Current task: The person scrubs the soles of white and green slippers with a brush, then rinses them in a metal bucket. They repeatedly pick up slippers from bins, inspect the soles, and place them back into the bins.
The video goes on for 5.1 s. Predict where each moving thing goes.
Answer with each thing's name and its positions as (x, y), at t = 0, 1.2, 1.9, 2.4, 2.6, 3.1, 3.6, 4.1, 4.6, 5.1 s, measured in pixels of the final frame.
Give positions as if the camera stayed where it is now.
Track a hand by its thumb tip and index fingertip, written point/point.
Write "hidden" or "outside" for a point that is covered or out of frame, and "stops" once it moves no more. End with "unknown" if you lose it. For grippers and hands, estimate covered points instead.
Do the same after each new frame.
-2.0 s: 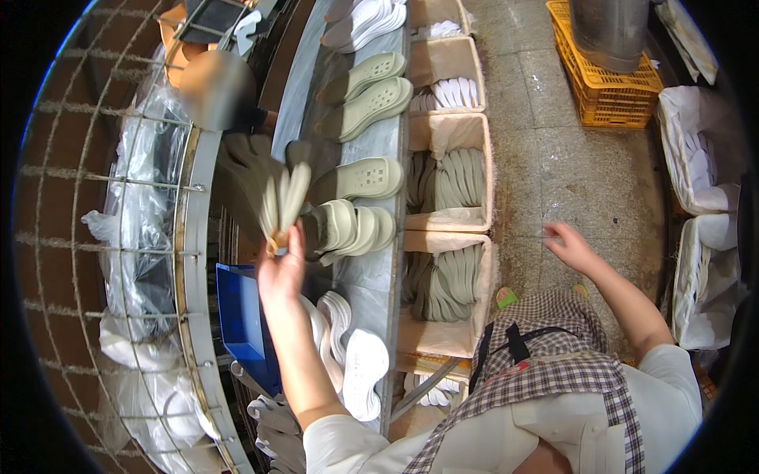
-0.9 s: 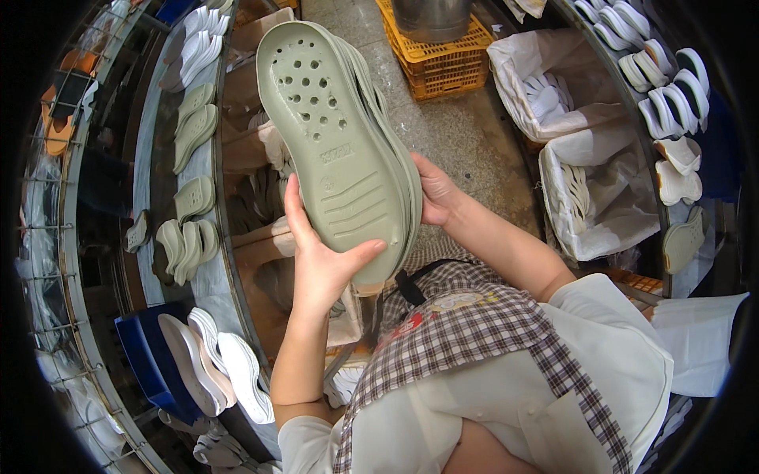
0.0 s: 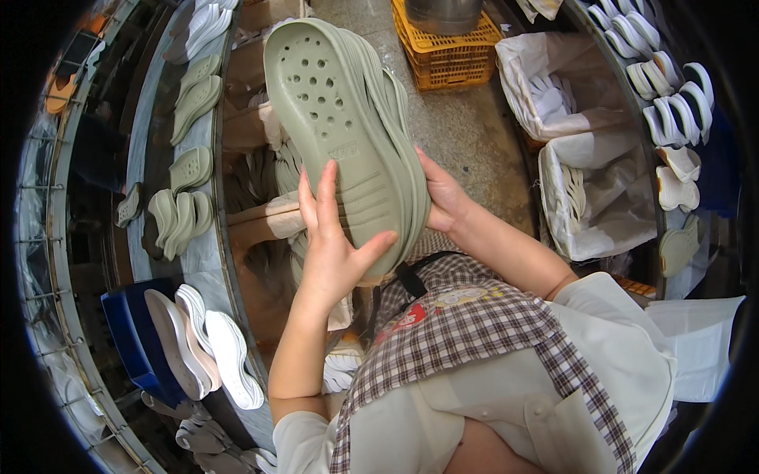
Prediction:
stack of green soles: (350, 152) (358, 194) (363, 204) (327, 183) (322, 177) (314, 168) (333, 198) (336, 218) (338, 199) (378, 182)
left hand: (391, 240)/(325, 161) (324, 175)/(345, 171) (331, 186)/(357, 182) (307, 200)/(327, 177) (310, 200)/(324, 182) (301, 197)/(303, 173) (300, 216)/(311, 188) (303, 228)/(333, 199) (288, 224)/(323, 193) (274, 226)/(304, 189)
right hand: (404, 151)/(380, 145) (402, 159)/(374, 177) (396, 172)/(378, 187) (384, 170)/(378, 144) (379, 193)/(376, 145) (387, 230)/(385, 148) (387, 215)/(388, 131) (401, 193)/(379, 172) (424, 183)/(379, 158) (436, 189)/(388, 171)

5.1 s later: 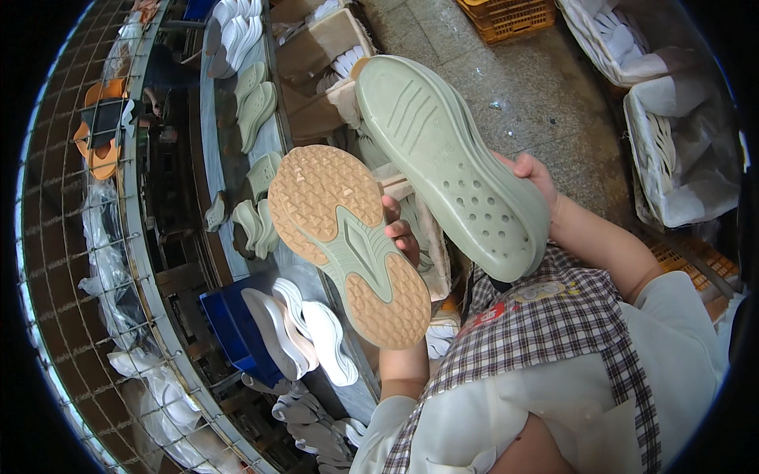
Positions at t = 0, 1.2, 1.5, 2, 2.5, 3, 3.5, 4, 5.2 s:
stack of green soles: (453, 168) (430, 190) (422, 189) (407, 214) (415, 214) (419, 204) (435, 208) (408, 251) (351, 261)
green sole with tan tread: (347, 245) (346, 250) (344, 254) (366, 234) (409, 213) (225, 230) (265, 219) stops
left hand: (353, 226)/(378, 186) (345, 235)/(350, 223) (334, 241)/(343, 230) (349, 219)/(368, 200) (388, 223)/(365, 198) (235, 245)/(230, 241) (373, 293)/(353, 254) (410, 226)/(416, 225) (336, 258)/(327, 260)
right hand: (516, 170)/(462, 154) (493, 177)/(439, 169) (484, 176)/(430, 171) (444, 188)/(410, 190) (423, 193)/(417, 176) (426, 188)/(420, 171) (441, 190)/(435, 170) (415, 207)/(426, 193) (367, 267)/(362, 260)

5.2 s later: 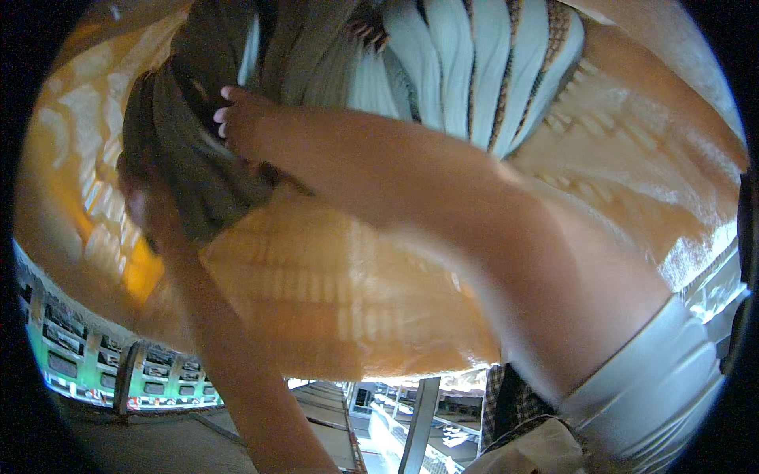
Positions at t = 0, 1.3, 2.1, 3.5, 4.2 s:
stack of green soles: (190, 160) (220, 117) stops
left hand: (146, 152)/(127, 153) (164, 352)/(151, 361) unknown
right hand: (236, 185)/(224, 147) (528, 352)/(527, 346) (687, 331)/(691, 318) unknown

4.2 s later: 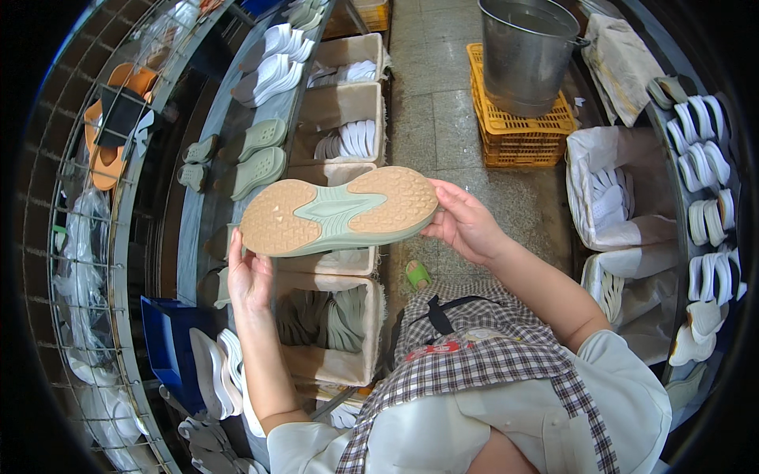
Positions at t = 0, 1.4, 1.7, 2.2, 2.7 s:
green sole with tan tread: (338, 213) (236, 240) stops
green perforated sole: (193, 177) (193, 177) (187, 174) (185, 159) (208, 105)
green perforated sole: (202, 150) (202, 150) (202, 150) (194, 148) (228, 80)
left hand: (232, 234)/(242, 225) (202, 204)/(192, 200) (186, 193)/(189, 193) (194, 159)/(198, 157) (195, 164)/(207, 151)
right hand: (441, 185)/(417, 178) (286, 223)/(296, 221) (347, 219)/(353, 218) (368, 212)/(374, 211) (324, 139)/(325, 130)

